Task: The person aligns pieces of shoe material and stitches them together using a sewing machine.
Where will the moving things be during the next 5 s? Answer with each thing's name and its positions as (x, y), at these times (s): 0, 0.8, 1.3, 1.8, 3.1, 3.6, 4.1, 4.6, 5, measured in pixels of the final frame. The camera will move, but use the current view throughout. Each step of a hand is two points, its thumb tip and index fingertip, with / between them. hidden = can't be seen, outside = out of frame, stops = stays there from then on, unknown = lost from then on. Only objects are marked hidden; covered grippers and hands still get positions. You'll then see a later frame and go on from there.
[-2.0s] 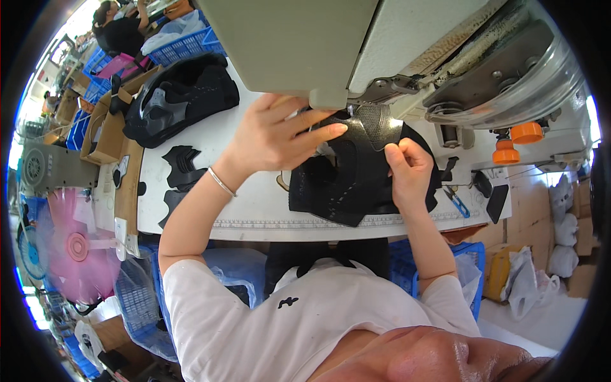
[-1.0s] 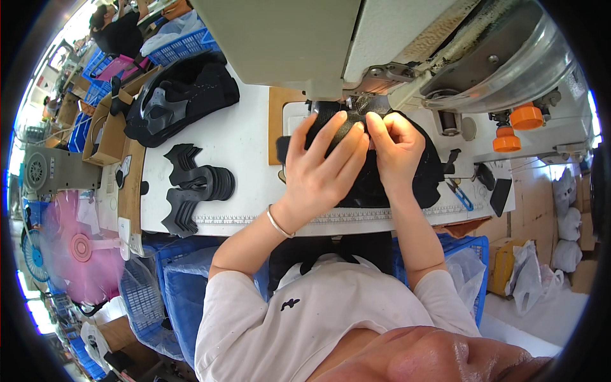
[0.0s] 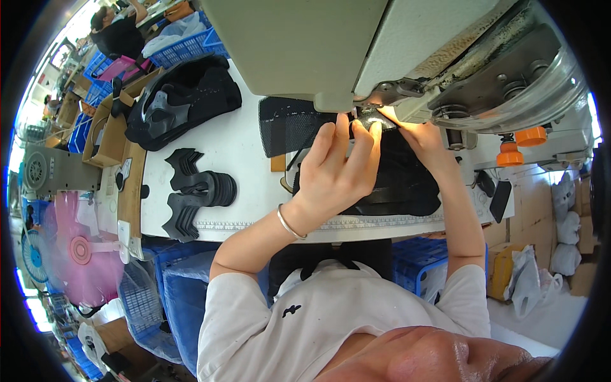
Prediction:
black shoe upper with overlay: (339, 113) (358, 114) (363, 111) (297, 146) (172, 98) stops
black mesh shoe upper: (393, 180) (393, 180) (393, 180) (393, 180) (371, 178) (373, 178) (372, 195) (376, 165) (380, 159)
black U-shaped overlay piece: (199, 186) (199, 186) (199, 186) (199, 186) (199, 186) (184, 199) (186, 240) (384, 187) (389, 187)
left hand: (361, 143)/(366, 130) (331, 131)/(339, 120) (317, 79)/(321, 74) (294, 263)/(300, 233) (145, 111)/(143, 115) (171, 170)/(179, 155) (160, 178)/(166, 158) (330, 177)/(357, 158) (330, 174)/(354, 151)
right hand: (392, 125)/(397, 115) (393, 134)/(377, 110) (394, 126)/(386, 105) (331, 171)/(323, 164) (408, 142)/(411, 118) (415, 133)/(422, 110) (419, 162)/(426, 150) (389, 127)/(395, 120) (391, 133)/(401, 114)

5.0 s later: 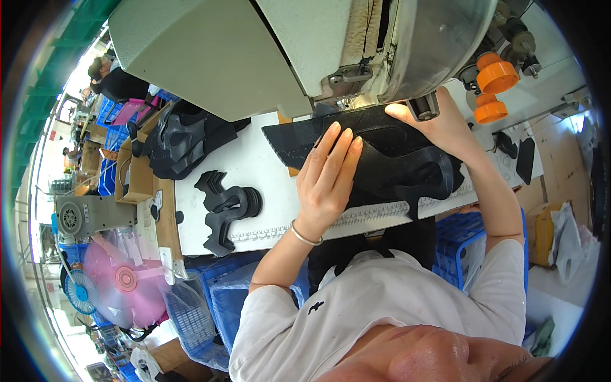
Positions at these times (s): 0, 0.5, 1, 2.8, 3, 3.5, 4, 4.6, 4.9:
black U-shaped overlay piece: (391, 170) (396, 162) (393, 146) (378, 168) (373, 156) (376, 149) (394, 141) (389, 162) (374, 170)
left hand: (340, 168)/(356, 142) (354, 149)/(361, 130) (367, 141)/(352, 126) (347, 142)/(331, 127) (351, 138)/(333, 124) (393, 142)/(380, 124) (372, 145)/(374, 124) (335, 141)/(350, 129) (320, 142)/(337, 129)
right hand: (389, 115)/(397, 94) (412, 104)/(412, 97) (404, 80)/(408, 75) (400, 142)/(410, 137) (400, 137)/(406, 121) (403, 124)/(403, 110) (405, 93)/(412, 89) (393, 112)/(396, 103) (397, 130)/(398, 122)

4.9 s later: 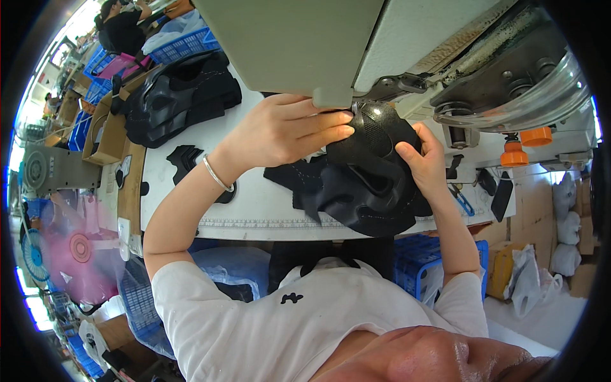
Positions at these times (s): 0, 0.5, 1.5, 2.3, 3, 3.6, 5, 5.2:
black mesh shoe upper: (363, 153) (382, 160) (377, 153) (376, 152) (378, 152) (383, 152) (358, 135) (360, 133)
black U-shaped overlay piece: (368, 180) (370, 187) (376, 186) (372, 185) (374, 175) (371, 166) (304, 114) (302, 111)
left hand: (318, 139)/(341, 130) (358, 176)/(374, 163) (353, 164)/(369, 164) (344, 161)/(363, 162) (351, 146)/(366, 144) (349, 159)/(362, 135) (322, 157)/(332, 141) (321, 149)/(329, 136)
right hand: (394, 145)/(395, 137) (398, 176)/(397, 175) (399, 174)/(402, 172) (395, 177)/(402, 182) (399, 157)/(402, 161) (391, 152)/(397, 161) (357, 135)/(359, 141) (354, 132)/(354, 143)

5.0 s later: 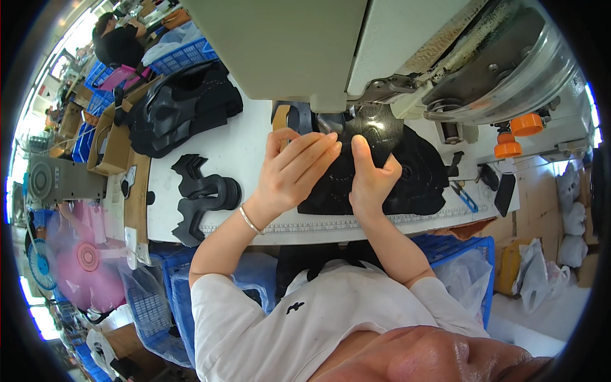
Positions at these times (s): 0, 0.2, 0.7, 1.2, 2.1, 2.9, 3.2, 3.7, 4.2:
black U-shaped overlay piece: (304, 119) (302, 117) (312, 108) (304, 108) (287, 120) (281, 133) (282, 136) (279, 143) (324, 166)
left hand: (324, 162)/(332, 145) (322, 154)/(329, 140) (330, 133)/(332, 125) (336, 131)/(338, 124) (349, 137)/(349, 125) (333, 152)/(347, 130) (335, 157)/(348, 132) (345, 151)/(351, 131) (327, 144)/(335, 132)
right hand: (357, 138)/(359, 144) (354, 136)/(355, 146) (358, 136)/(361, 156) (368, 124)/(367, 139) (381, 100)/(384, 103) (347, 160)/(337, 158) (348, 160)/(340, 155) (360, 150)/(352, 145) (341, 156)/(339, 155)

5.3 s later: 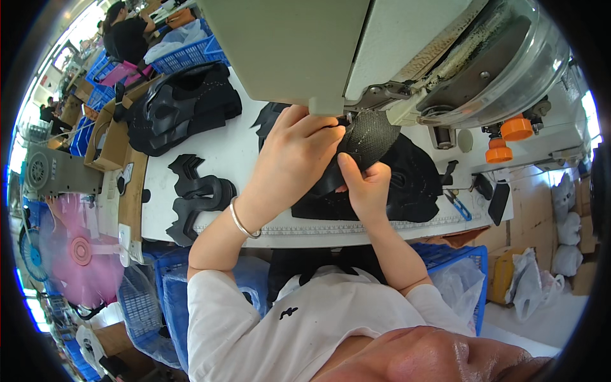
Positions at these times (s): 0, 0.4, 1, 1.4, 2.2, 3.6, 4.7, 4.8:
black mesh shoe upper: (355, 141) (354, 147) (349, 150) (345, 158) (358, 156) (360, 155) (358, 147) (360, 145)
black U-shaped overlay piece: (330, 174) (348, 177) (351, 178) (358, 177) (358, 182) (365, 169) (342, 140) (344, 138)
left hand: (332, 144)/(338, 132) (342, 139)/(346, 128) (318, 154)/(344, 136) (318, 160)/(345, 136) (335, 184)/(348, 176) (332, 156)/(344, 148) (355, 184)/(360, 171) (353, 180)/(357, 167)
right hand: (338, 158)/(333, 168) (357, 147)/(358, 163) (379, 128)/(377, 133) (403, 149)/(407, 151) (396, 164)/(404, 169) (400, 146)/(399, 148) (373, 150)/(376, 165) (371, 148)/(374, 164)

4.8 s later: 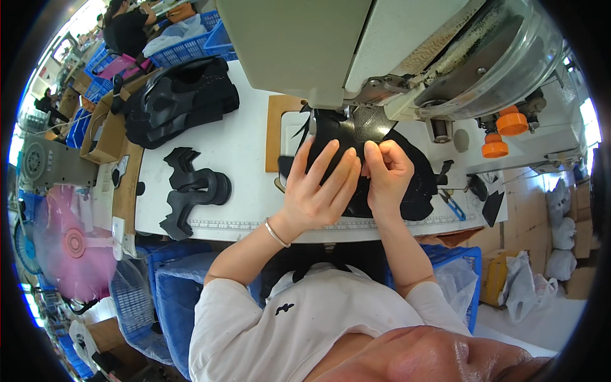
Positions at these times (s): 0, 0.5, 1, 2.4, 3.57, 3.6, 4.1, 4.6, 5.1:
black mesh shoe upper: (355, 140) (349, 134) (317, 128) (366, 114) (285, 148) (286, 145) (167, 90) (179, 88) (179, 88)
black U-shaped overlay piece: (339, 134) (337, 118) (364, 117) hidden (282, 173) (283, 171) (161, 96) (171, 92) (171, 92)
black mesh shoe upper: (415, 183) (415, 183) (415, 183) (415, 183) (415, 183) (415, 183) (358, 181) (367, 183) (380, 154)
black U-shaped overlay piece: (195, 185) (195, 185) (195, 185) (195, 185) (195, 185) (195, 185) (195, 185) (198, 178) (262, 231)
left hand: (347, 175)/(352, 162) (341, 154)/(353, 141) (349, 150)/(363, 129) (316, 115)/(324, 108) (237, 158)/(245, 152) (234, 154)/(242, 148) (142, 121)/(138, 126) (172, 168)/(177, 153) (227, 195)/(238, 174)
right hand: (366, 144)/(369, 160) (375, 123)/(380, 134) (388, 127)/(392, 115) (385, 129)/(370, 105) (321, 173)/(317, 168) (323, 173)/(319, 167) (398, 161)/(406, 134) (413, 152)/(426, 135) (398, 139)/(408, 133)

